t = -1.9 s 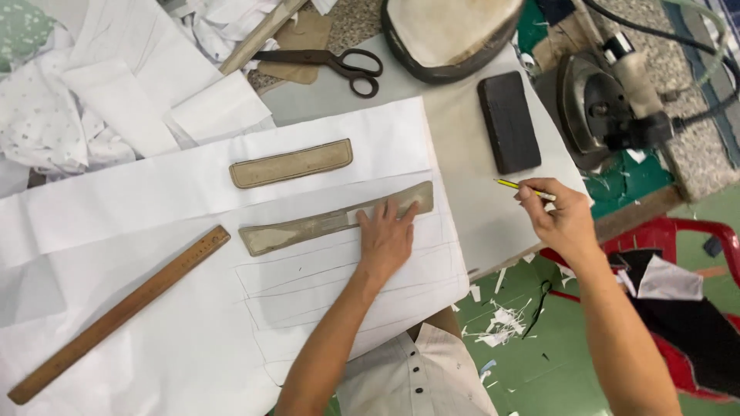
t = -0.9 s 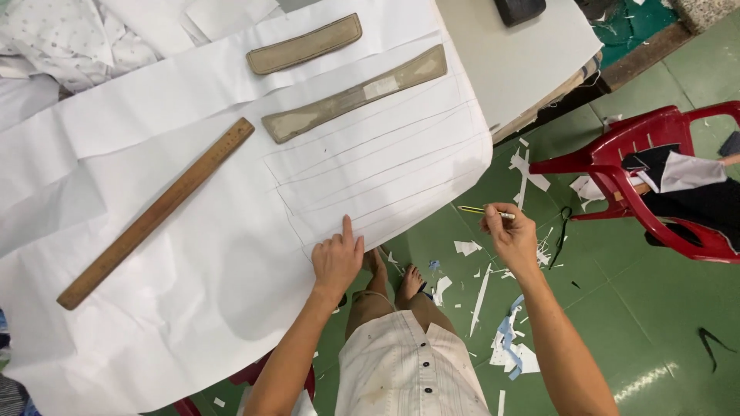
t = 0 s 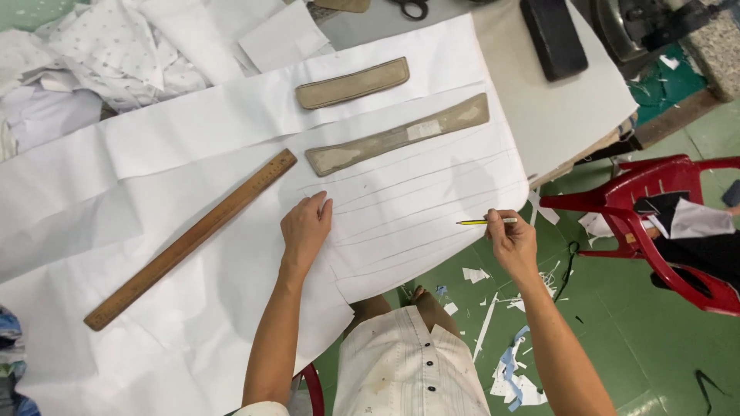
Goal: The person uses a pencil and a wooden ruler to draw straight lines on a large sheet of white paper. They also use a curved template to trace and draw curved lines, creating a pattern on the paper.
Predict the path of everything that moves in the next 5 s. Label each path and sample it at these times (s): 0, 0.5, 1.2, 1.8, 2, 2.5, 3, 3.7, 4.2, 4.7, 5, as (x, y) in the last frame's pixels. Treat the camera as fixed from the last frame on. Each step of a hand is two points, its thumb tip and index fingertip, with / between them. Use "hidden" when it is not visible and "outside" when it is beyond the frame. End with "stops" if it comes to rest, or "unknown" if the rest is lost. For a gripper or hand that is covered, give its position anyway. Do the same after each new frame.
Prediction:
yellow and black pencil: (487, 222) (432, 213) (477, 137) (345, 143) (345, 144) (343, 149) (335, 188) (327, 191) (444, 82) stops
wooden ruler: (191, 239) (191, 239) (193, 240) (179, 239) (189, 226) (198, 225) (203, 225) (151, 222) (133, 211) stops
left hand: (328, 201)/(324, 196) (334, 261)/(324, 202) (283, 181)/(258, 165) (274, 188)/(277, 173) (279, 186)/(281, 171) (284, 189)/(287, 175) (285, 189)/(289, 174) (235, 170)/(238, 155) (373, 169)/(353, 154) (373, 168)/(338, 158) (373, 169)/(339, 158)
right hand: (490, 213)/(484, 221) (428, 207)/(429, 212) (474, 139)/(471, 136) (327, 166)/(337, 141) (324, 167)/(338, 140) (328, 168)/(336, 144) (323, 189)/(326, 187) (318, 189)/(316, 187) (431, 124)/(436, 86) (420, 129)/(434, 85) (420, 132)/(435, 84)

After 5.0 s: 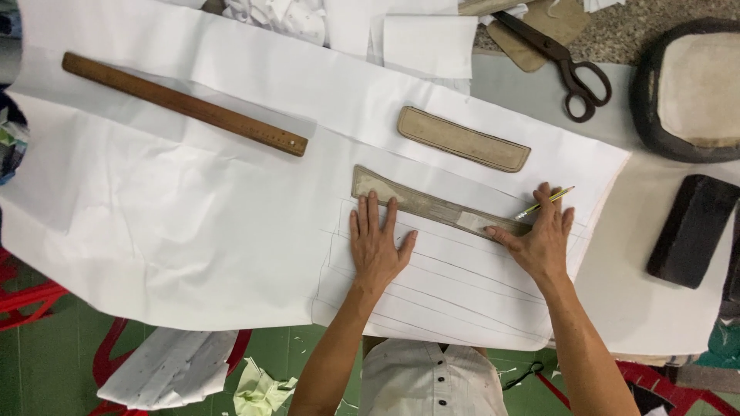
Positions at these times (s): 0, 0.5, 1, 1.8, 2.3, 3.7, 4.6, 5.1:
yellow and black pencil: (545, 203) (513, 230) (511, 210) (318, 159) (346, 167) (587, 318) (557, 248) (554, 247)
long curved beige template: (449, 214) (450, 213) (448, 214) (445, 214) (443, 212) (444, 208) (483, 193) (479, 192)
short rounded beige template: (464, 140) (464, 140) (464, 140) (464, 140) (464, 140) (464, 140) (462, 146) (541, 83)
large white paper sheet: (289, 185) (289, 185) (289, 185) (289, 185) (289, 185) (289, 185) (270, 191) (273, 189)
left hand: (416, 232)/(393, 199) (416, 231)/(395, 199) (419, 212)/(392, 198) (416, 207)/(380, 187) (415, 202)/(378, 186) (396, 214)/(404, 192) (452, 152)/(448, 132) (468, 204)/(459, 172)
right hand: (484, 230)/(533, 194) (489, 236)/(500, 224) (504, 209)/(504, 208) (310, 160)/(317, 166) (340, 166)/(351, 177) (583, 312)/(586, 300) (528, 255)/(544, 241) (529, 255)/(541, 241)

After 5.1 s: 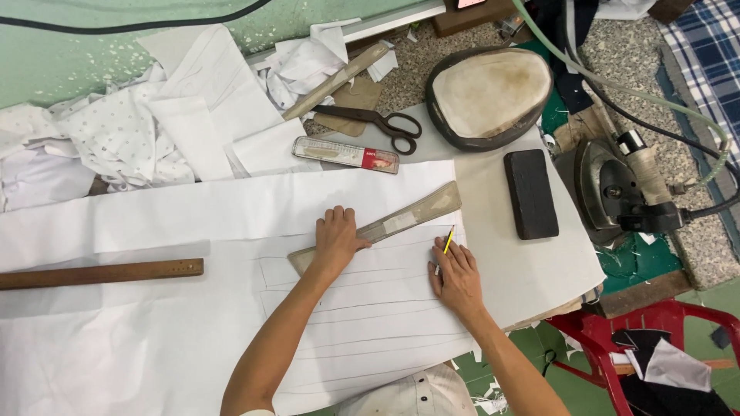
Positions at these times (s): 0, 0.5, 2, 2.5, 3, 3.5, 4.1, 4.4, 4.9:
yellow and black pencil: (445, 248) (438, 214) (279, 333) (415, 395) (473, 366) (498, 236) (457, 264) (464, 320) (466, 285)
wooden ruler: (90, 275) (90, 275) (74, 357) (395, 286) (435, 310) (443, 272) (438, 305) (435, 350) (434, 345)
long curved beige template: (376, 231) (371, 212) (293, 225) stops
large white paper sheet: (208, 306) (214, 302) (223, 275) (213, 266) (213, 266) (213, 266) (240, 275) (261, 310) (361, 282)
left hand: (368, 245)/(349, 223) (362, 237)/(344, 222) (165, 300)/(148, 285) (365, 270)/(347, 233) (436, 277)/(423, 229) (446, 237)/(433, 182) (441, 278)/(431, 223) (442, 329)/(436, 272) (442, 319)/(440, 259)
right hand: (432, 264)/(433, 249) (427, 230)/(427, 215) (251, 369)/(268, 325) (392, 390)/(406, 377) (468, 376)/(465, 356) (500, 232)/(489, 227) (449, 269)/(446, 257) (456, 326)/(454, 306) (458, 278)/(456, 279)

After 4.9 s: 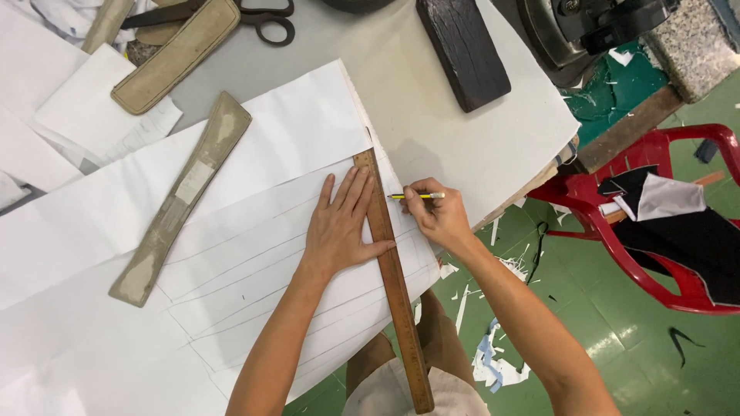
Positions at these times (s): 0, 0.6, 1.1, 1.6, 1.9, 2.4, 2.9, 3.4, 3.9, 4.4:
yellow and black pencil: (416, 196) (410, 199) (411, 198) (409, 198) (391, 160) (485, 202) (412, 162) (399, 160) (413, 176) (430, 195)
wooden ruler: (394, 281) (395, 278) (394, 277) (394, 277) (395, 279) (381, 229) (393, 234) (393, 231) (393, 232) (410, 249)
left hand: (399, 246)/(374, 177) (399, 246)/(374, 177) (399, 245)/(375, 176) (399, 243)/(375, 175) (401, 244)/(374, 178) (381, 183)/(343, 115) (396, 209)/(361, 142) (396, 207)/(362, 142) (395, 207)/(362, 142) (412, 224)/(381, 159)
right hand: (403, 193)/(403, 193) (398, 195)/(402, 199) (401, 193)/(403, 198) (398, 194)/(402, 197) (378, 156)/(382, 157) (471, 199)/(470, 201) (401, 161)/(400, 164) (391, 158)/(391, 162) (400, 172)/(403, 180) (418, 193)/(416, 196)

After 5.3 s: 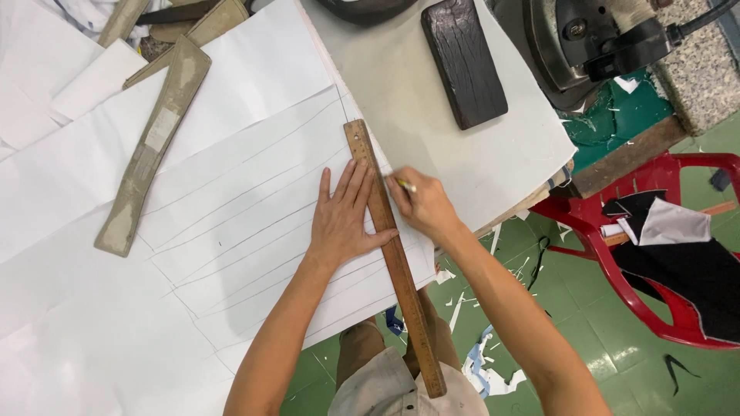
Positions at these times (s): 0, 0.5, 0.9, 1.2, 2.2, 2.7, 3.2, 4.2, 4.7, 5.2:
yellow and black pencil: (404, 185) (452, 204) (430, 207) (427, 205) (466, 217) (450, 229) (435, 197) (337, 347) (273, 324) (265, 332)
wooden ruler: (395, 258) (412, 258) (413, 257) (413, 256) (422, 259) (435, 275) (434, 274) (263, 333) (262, 393) (259, 388)
left hand: (401, 234)/(374, 170) (417, 232)/(384, 167) (416, 232)/(386, 169) (416, 231)/(386, 168) (427, 235)/(391, 170) (436, 250)/(405, 189) (437, 250)/(405, 189) (263, 339)/(201, 299) (257, 366)/(207, 327) (257, 362)/(209, 323)
right hand: (389, 181)/(390, 183) (440, 201)/(438, 204) (420, 205)/(420, 208) (418, 204)/(419, 206) (456, 214)/(455, 216) (442, 228)/(443, 230) (423, 199)/(424, 201) (328, 351)/(319, 342) (259, 329)/(261, 326) (255, 336)/(260, 334)

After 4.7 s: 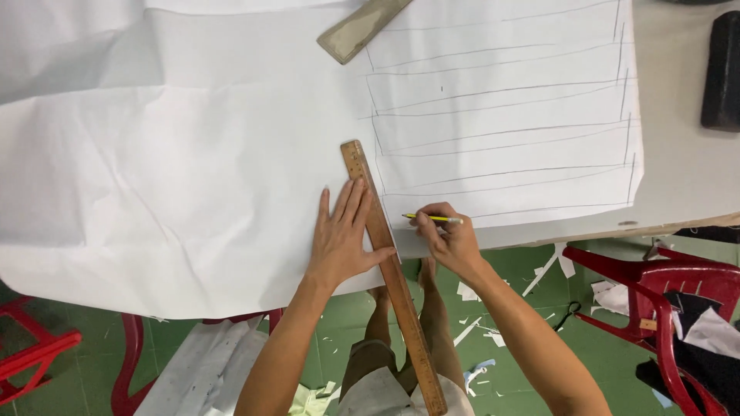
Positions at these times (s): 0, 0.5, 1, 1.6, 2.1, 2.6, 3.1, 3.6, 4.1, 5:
yellow and black pencil: (434, 218) (414, 224) (388, 177) (411, 185) (405, 187) (399, 187) (406, 145) (391, 122) (457, 150) (394, 61)
wooden ruler: (394, 277) (392, 272) (391, 271) (394, 261) (393, 258) (393, 260) (393, 226) (390, 224) (395, 232) (378, 162)
left hand: (397, 251)/(371, 189) (395, 248)/(372, 187) (397, 246)/(373, 187) (396, 235)/(371, 172) (398, 235)/(371, 172) (399, 234)/(371, 173) (395, 199)/(368, 135) (395, 198)/(368, 135) (397, 201)/(368, 138) (360, 129)/(304, 92)
right hand: (417, 216)/(415, 216) (402, 223)/(405, 225) (377, 178)/(379, 180) (398, 179)/(399, 185) (393, 183)/(395, 189) (382, 184)/(388, 187) (392, 140)/(393, 148) (375, 121)/(380, 127) (448, 143)/(441, 142) (400, 60)/(387, 56)

